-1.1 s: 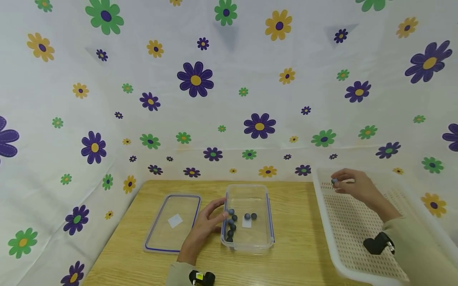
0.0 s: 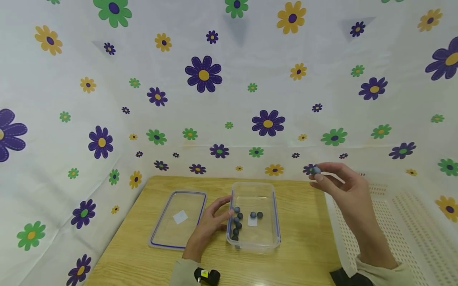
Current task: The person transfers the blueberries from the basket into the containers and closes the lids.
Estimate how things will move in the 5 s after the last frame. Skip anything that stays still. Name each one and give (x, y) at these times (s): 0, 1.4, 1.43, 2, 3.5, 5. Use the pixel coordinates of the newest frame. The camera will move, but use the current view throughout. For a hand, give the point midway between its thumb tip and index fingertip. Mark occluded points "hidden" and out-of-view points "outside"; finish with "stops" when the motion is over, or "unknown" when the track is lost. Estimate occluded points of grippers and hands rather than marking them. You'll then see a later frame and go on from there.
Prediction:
blueberry: (316, 171) (256, 210) (256, 210) (249, 240) stops
clear plastic lid with blue rim: (179, 219) (179, 219) (179, 219) (179, 219) (179, 219) (223, 197)
left hand: (233, 202) (234, 202) (234, 202) (234, 202) (169, 203) (202, 189)
right hand: (315, 173) (256, 208) (256, 208) (255, 208) (205, 216) (251, 195)

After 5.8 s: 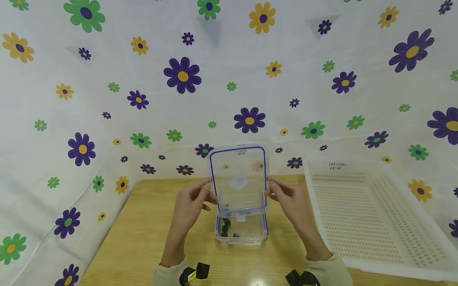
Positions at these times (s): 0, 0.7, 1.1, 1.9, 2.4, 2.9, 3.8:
clear plastic lid with blue rim: (239, 180) (240, 198) (240, 203) (240, 208) stops
left hand: (214, 182) (221, 192) (222, 196) (224, 201) (224, 199) (222, 199) (223, 204)
right hand: (269, 180) (261, 188) (260, 195) (259, 201) (259, 198) (261, 199) (261, 202)

